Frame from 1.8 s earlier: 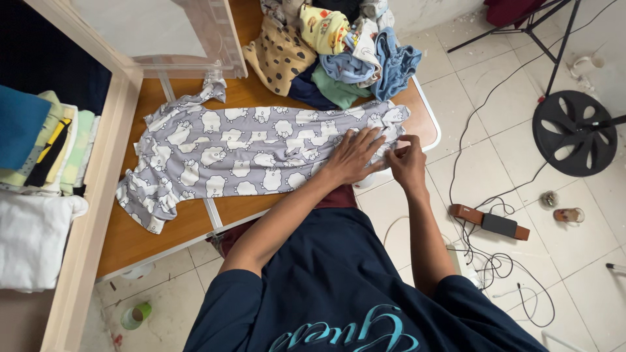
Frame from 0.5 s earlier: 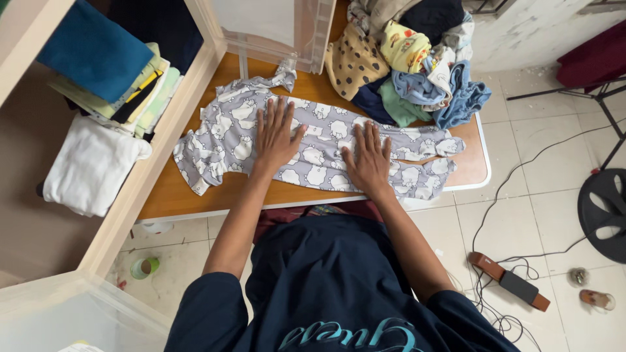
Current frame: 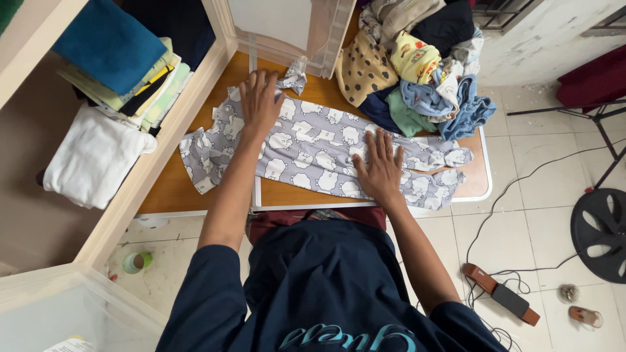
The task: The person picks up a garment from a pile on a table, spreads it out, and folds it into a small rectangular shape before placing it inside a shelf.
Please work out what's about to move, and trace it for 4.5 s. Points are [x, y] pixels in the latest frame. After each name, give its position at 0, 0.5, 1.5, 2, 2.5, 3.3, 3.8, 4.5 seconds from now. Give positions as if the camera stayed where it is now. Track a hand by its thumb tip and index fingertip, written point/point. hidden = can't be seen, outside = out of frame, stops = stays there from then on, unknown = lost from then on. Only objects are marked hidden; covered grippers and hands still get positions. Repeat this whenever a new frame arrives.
left hand: [284, 94]/[274, 73] [276, 88]/[274, 91] [258, 83]/[256, 76] [265, 104]/[257, 75] [253, 90]/[257, 79] [261, 98]/[250, 85] [245, 94]/[250, 88] [249, 98]/[246, 84]
right hand: [355, 156]/[370, 131] [319, 123]/[329, 100] [304, 106]/[311, 97] [309, 111]/[307, 102] [310, 120]/[307, 105] [316, 125]/[322, 109] [330, 122]/[320, 116] [342, 124]/[334, 118]

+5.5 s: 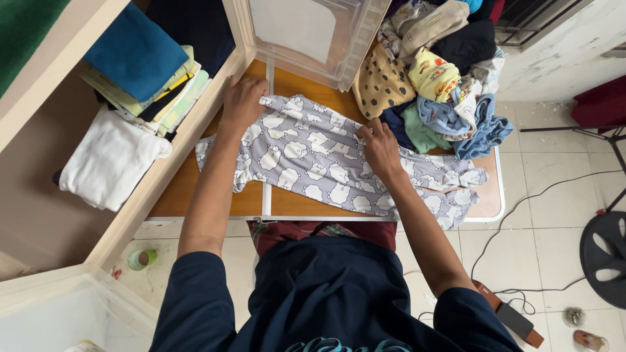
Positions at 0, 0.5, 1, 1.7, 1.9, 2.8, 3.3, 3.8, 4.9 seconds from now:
left hand: [264, 105]/[264, 95] [261, 114]/[251, 98] [308, 99]/[307, 93] [312, 100]/[310, 97] [311, 96]/[309, 93] [306, 98]/[303, 84] [284, 133]/[268, 112] [272, 111]/[256, 94] [213, 163]/[184, 167]
right hand: [369, 141]/[360, 136] [360, 154]/[359, 143] [339, 118]/[347, 113] [340, 127]/[346, 121] [341, 127]/[348, 116] [350, 120]/[359, 119] [299, 143]/[307, 117] [293, 151]/[304, 121] [242, 161]/[240, 137]

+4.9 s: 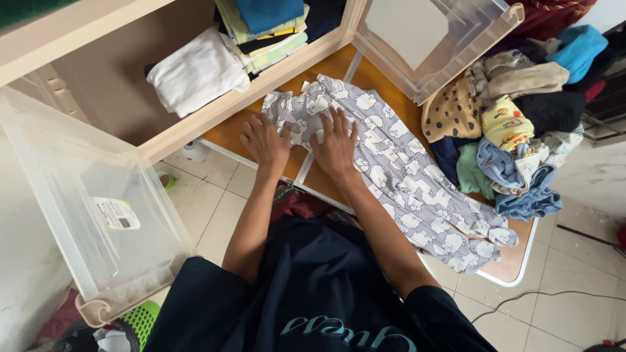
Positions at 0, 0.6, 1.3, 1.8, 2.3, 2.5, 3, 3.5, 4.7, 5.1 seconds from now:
grey baby romper with white animal print: [383, 170] [391, 166] [393, 169] stops
left hand: [288, 125]/[263, 117] [288, 112]/[281, 111] [307, 112]/[303, 98] [314, 114]/[306, 110] [313, 108]/[307, 106] [312, 109]/[305, 107] [328, 161]/[315, 144] [307, 150]/[303, 141] [310, 120]/[312, 114] [320, 108]/[318, 105]
right hand: [314, 134]/[322, 113] [286, 157]/[296, 124] [333, 117]/[336, 109] [365, 124]/[381, 124] [379, 152]/[379, 147] [380, 156]/[392, 152] [377, 161]/[388, 163] [376, 163]/[369, 164] [381, 158]/[373, 171] [375, 172]/[368, 185]

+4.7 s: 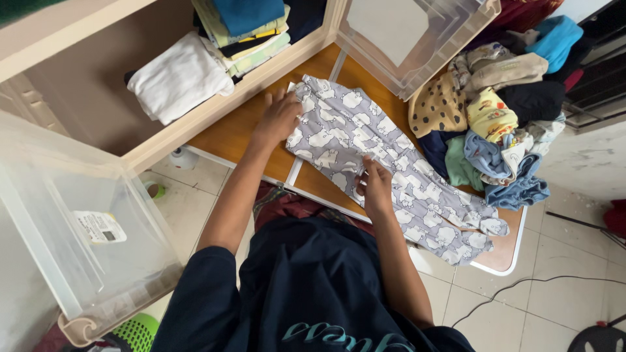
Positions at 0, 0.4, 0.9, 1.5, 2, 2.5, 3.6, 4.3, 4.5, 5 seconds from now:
grey baby romper with white animal print: [381, 165] [384, 166] [384, 166] [386, 167] [385, 170] [391, 175] stops
left hand: [297, 122]/[298, 116] [306, 109]/[304, 106] [299, 104]/[291, 87] [295, 129]/[288, 124] [326, 138]/[316, 128] [359, 163]/[361, 134] [411, 185]/[423, 165] [415, 188]/[425, 168] stops
right hand: [368, 157]/[361, 170] [363, 171]/[357, 184] [365, 174]/[361, 181] [364, 181]/[375, 173] [361, 182]/[376, 165] [375, 179]/[399, 163] [410, 190]/[430, 174] [466, 222]/[490, 213] [484, 232]/[510, 227] [498, 242]/[524, 241]

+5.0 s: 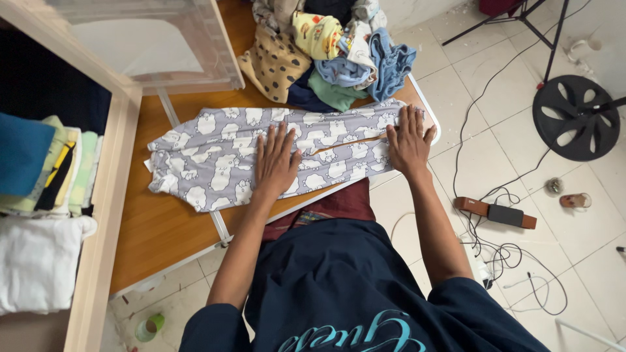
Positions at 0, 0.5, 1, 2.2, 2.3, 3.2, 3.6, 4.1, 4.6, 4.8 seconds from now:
grey baby romper with white animal print: [285, 154] [285, 154] [282, 151] [280, 140] [280, 138] [283, 133] [284, 133] [284, 142] [285, 148] [288, 148]
left hand: [299, 151]/[291, 129] [321, 191]/[319, 172] [229, 211]/[229, 197] [194, 185]/[189, 176] [186, 177]/[185, 169] [181, 124]/[185, 122] [181, 121]/[182, 122] [186, 146]/[187, 144] [188, 157]/[189, 156] [187, 160]/[189, 158]
right hand: [390, 127]/[406, 107] [372, 169]/[376, 150] [383, 170]/[373, 154] [406, 155]/[398, 143] [406, 149]/[401, 139] [393, 103]/[399, 98] [387, 99]/[395, 100] [393, 106]/[401, 107] [243, 142]/[233, 121] [194, 169]/[181, 143]

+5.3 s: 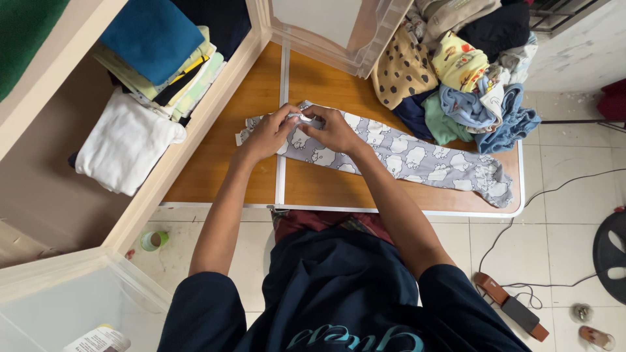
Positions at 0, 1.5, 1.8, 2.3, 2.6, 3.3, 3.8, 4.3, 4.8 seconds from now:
left hand: [296, 118]/[297, 116] [293, 109]/[292, 108] [294, 110]/[294, 109] [297, 122]/[291, 114] [298, 119]/[291, 115] [296, 99]/[293, 99] [297, 103]/[286, 100] [303, 106]/[301, 101] [331, 140]/[331, 114]
right hand: [300, 128]/[301, 117] [364, 129]/[366, 115] [363, 128]/[365, 122] [369, 123]/[372, 119] [371, 120]/[374, 117] [370, 120]/[375, 118] [376, 121]/[385, 122] [363, 128]/[370, 113] [338, 142]/[348, 114]

